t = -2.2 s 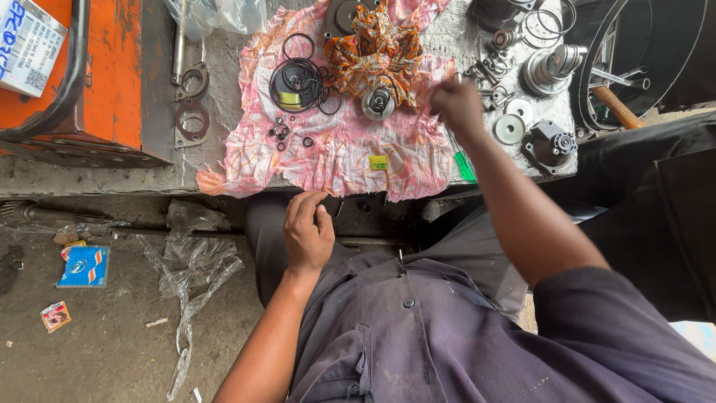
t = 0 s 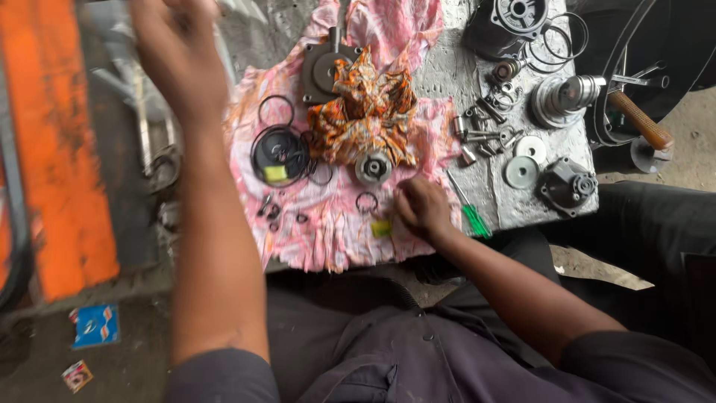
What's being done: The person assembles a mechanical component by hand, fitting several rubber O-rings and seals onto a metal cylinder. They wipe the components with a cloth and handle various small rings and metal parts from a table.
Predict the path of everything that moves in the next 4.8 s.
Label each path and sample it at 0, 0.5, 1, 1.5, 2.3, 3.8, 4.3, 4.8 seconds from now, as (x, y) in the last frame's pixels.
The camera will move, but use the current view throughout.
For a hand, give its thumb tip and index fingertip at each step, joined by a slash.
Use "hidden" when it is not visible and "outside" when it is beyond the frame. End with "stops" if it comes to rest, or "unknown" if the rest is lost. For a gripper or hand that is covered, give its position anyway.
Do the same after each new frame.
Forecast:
orange patterned rag: (364, 112) (369, 112) (416, 138) (534, 203) (432, 362) outside outside outside
stepped silver metal stem: hidden (310, 293) (328, 335) outside outside outside outside outside
left hand: (223, 24)/(209, 18) (298, 295)/(290, 287) (314, 344)/(307, 332) outside outside outside outside outside
right hand: (398, 191)/(403, 190) (378, 137)/(382, 115) unknown

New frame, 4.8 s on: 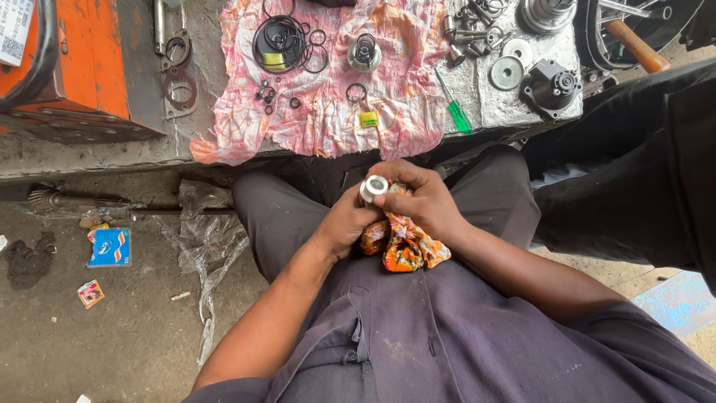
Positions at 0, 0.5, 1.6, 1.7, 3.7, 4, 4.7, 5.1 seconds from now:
orange patterned rag: (407, 240) (387, 199) (383, 6) outside stops
stepped silver metal stem: (375, 189) (436, 121) (429, 166) (428, 166) (427, 152) (418, 92) (378, 53) (380, 48)
left hand: (386, 210)/(394, 192) (359, 176)/(369, 154) unknown
right hand: (379, 198)/(372, 177) (443, 124)/(443, 108) (434, 152)/(427, 149) (432, 151)/(426, 148) (428, 145)/(417, 131) (401, 99)/(405, 100) (377, 63)/(374, 44) (374, 57)/(373, 45)

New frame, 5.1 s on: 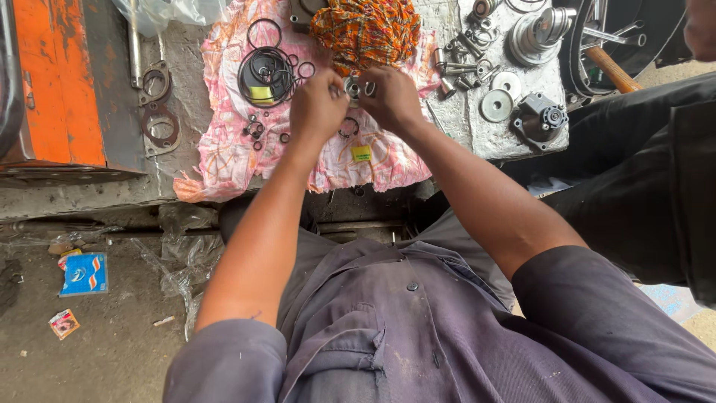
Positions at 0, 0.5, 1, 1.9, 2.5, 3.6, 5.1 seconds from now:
stepped silver metal stem: (368, 88) (363, 80) (371, 72) (376, 114) (379, 115) (365, 128) (362, 129)
black coil spring: (351, 87) (337, 116) (345, 92) (346, 137) (343, 139) (340, 153) (350, 149)
small round valve seal: hidden hidden (357, 85) (365, 117) (365, 114) (364, 125) (361, 128)
left hand: (345, 94)/(339, 87) (346, 117)/(342, 112) (353, 91)/(348, 86) (359, 108)/(360, 110) (357, 112)/(356, 115) (354, 119)/(354, 122) (353, 123)/(352, 120)
right hand: (362, 97)/(361, 85) (361, 92)/(358, 78) (364, 84)/(362, 74) (366, 120)/(365, 111) (363, 123)/(365, 110) (372, 116)/(362, 115) (369, 123)/(362, 122)

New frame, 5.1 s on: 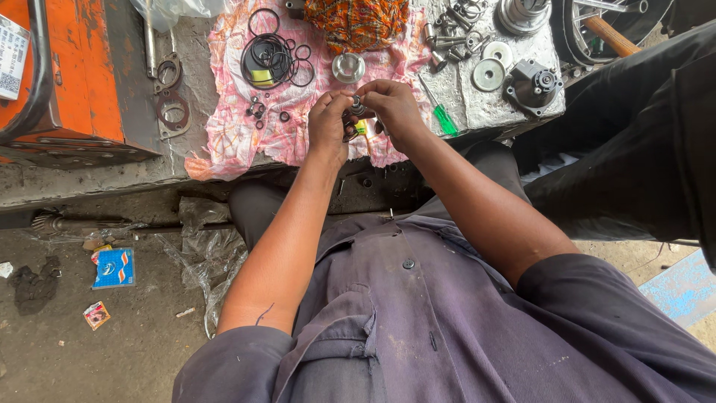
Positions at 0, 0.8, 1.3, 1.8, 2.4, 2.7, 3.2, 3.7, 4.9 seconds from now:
stepped silver metal stem: (358, 104) (359, 108) (357, 100) (358, 101) (356, 98) (355, 96) (356, 84) (362, 49) (361, 67)
black coil spring: (348, 128) (352, 131) (349, 127) (349, 127) (347, 124) (347, 123) (348, 112) (334, 100) (344, 115)
small round valve seal: (357, 103) (358, 108) (357, 104) (358, 105) hidden hidden hidden (355, 53) hidden
left hand: (348, 99)/(348, 96) (350, 103)/(350, 99) (347, 96)/(348, 90) (347, 98)/(351, 89) (345, 93)/(347, 91) (344, 92)/(346, 93) (344, 82)/(347, 83) (330, 75)/(330, 79) (358, 111)/(354, 106)
right hand: (364, 97)/(357, 97) (364, 101)/(359, 100) (362, 95)/(353, 89) (364, 97)/(355, 87) (364, 96)/(359, 86) (360, 100)/(357, 90) (357, 87)/(357, 77) (358, 53)/(359, 41) (361, 72)/(357, 62)

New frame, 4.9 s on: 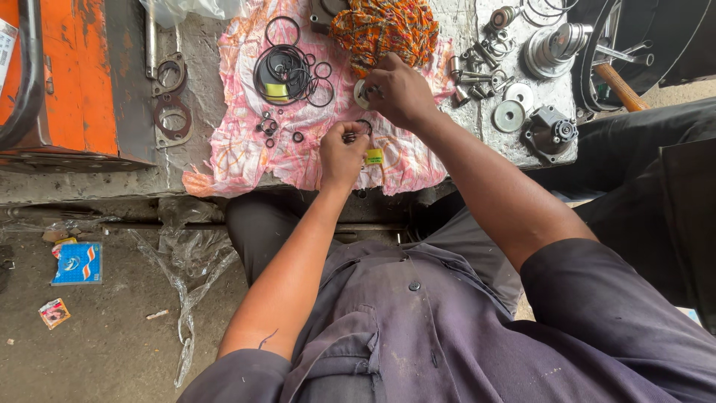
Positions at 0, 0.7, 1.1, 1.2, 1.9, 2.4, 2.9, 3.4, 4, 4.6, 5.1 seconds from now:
stepped silver metal stem: (373, 91) (372, 92) (411, 102) (415, 120) (415, 153) (422, 157) (421, 154) (411, 105) (363, 79) (360, 84) (365, 73)
black coil spring: (350, 137) (349, 144) (344, 91) (349, 73) (362, 67) (362, 71) (363, 82) (364, 82) hidden hidden hidden
left hand: (365, 135)/(361, 128) (364, 143)/(359, 138) (357, 97)/(352, 74) (364, 79)/(356, 54) (380, 78)/(366, 53) (380, 81)/(364, 55) (373, 94)/(364, 54) (368, 91)/(362, 62) (350, 104)/(340, 74) (351, 105)/(341, 74) (359, 91)/(352, 58)
right hand: (373, 96)/(370, 85) (374, 105)/(372, 89) (406, 99)/(399, 81) (411, 116)/(402, 96) (421, 163)/(408, 133) (438, 175)/(412, 139) (430, 160)/(421, 137) (416, 97)/(411, 91) (369, 66)/(373, 65) (366, 71)/(365, 64) (352, 42)/(371, 50)

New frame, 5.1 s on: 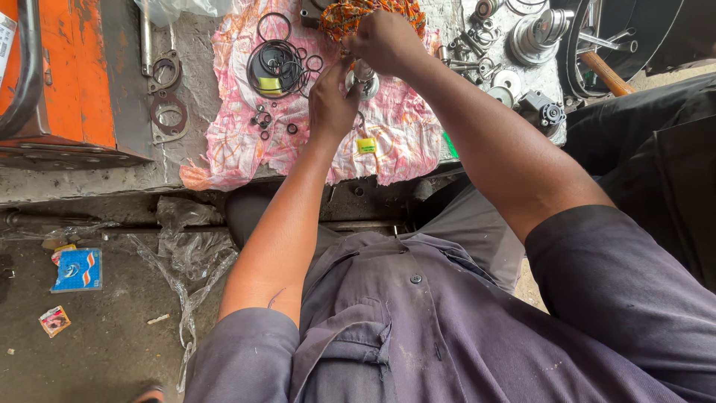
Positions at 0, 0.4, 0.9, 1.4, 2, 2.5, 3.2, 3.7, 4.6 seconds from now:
dark metal circlip: (357, 119) (357, 119) (357, 119) (357, 119) (359, 110) (351, 111) (358, 100) (369, 52) hidden
left hand: (358, 87)/(351, 54) (372, 68)/(369, 53) (372, 67)/(368, 58) (372, 70)/(366, 64) (362, 74)/(352, 47) (344, 111)/(342, 110) (352, 104)/(348, 104) (358, 57)/(355, 54) (364, 62)/(359, 66)
right hand: (349, 39)/(369, 46) (327, 17)/(351, 39) (328, 24)/(352, 39) (387, 1)/(392, 15) (362, 120)/(363, 112) (359, 124)/(361, 118) (367, 103)/(367, 101) (384, 46)/(380, 49) (324, 18)/(349, 39)

